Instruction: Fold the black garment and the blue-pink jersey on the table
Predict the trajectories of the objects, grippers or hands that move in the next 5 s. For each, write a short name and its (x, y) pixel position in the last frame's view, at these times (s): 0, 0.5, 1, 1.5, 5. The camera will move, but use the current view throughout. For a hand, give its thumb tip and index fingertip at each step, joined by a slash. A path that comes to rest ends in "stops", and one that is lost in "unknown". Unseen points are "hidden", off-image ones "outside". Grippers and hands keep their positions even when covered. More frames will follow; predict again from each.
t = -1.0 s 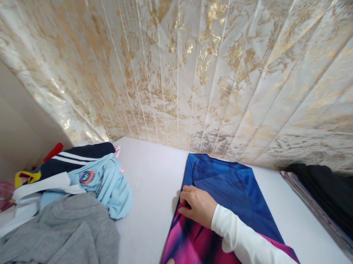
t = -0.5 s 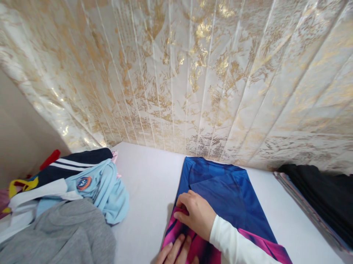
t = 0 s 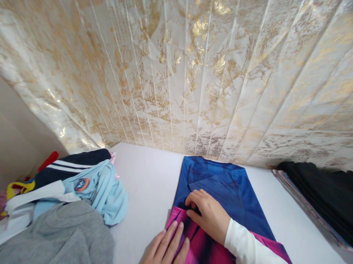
blue and pink jersey: (223, 209) (216, 219) (210, 209) (208, 209) (213, 215)
left hand: (179, 256)/(188, 238) (188, 249)/(199, 227) (257, 248)/(255, 222) outside/(258, 243) unknown
right hand: (191, 211)/(187, 208) (285, 236)/(276, 230) (289, 251)/(287, 252) outside unknown

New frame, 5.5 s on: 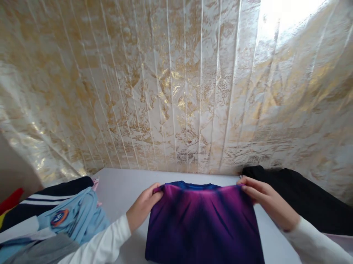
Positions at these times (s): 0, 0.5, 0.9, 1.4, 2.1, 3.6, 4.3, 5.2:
blue and pink jersey: (203, 224) (199, 221) (198, 223) (200, 224) (198, 221) (196, 210) (195, 209) (198, 233)
left hand: (166, 191)/(163, 196) (169, 197)/(170, 182) (167, 197)/(170, 192) (172, 205)/(176, 193) (224, 183)/(223, 183) (170, 175)/(169, 173) (171, 176)/(170, 174) unknown
right hand: (239, 188)/(240, 193) (222, 195)/(220, 184) (224, 195)/(220, 189) (232, 210)/(230, 201) (234, 217)/(239, 224) (210, 179)/(216, 181) (209, 177)/(216, 181) unknown

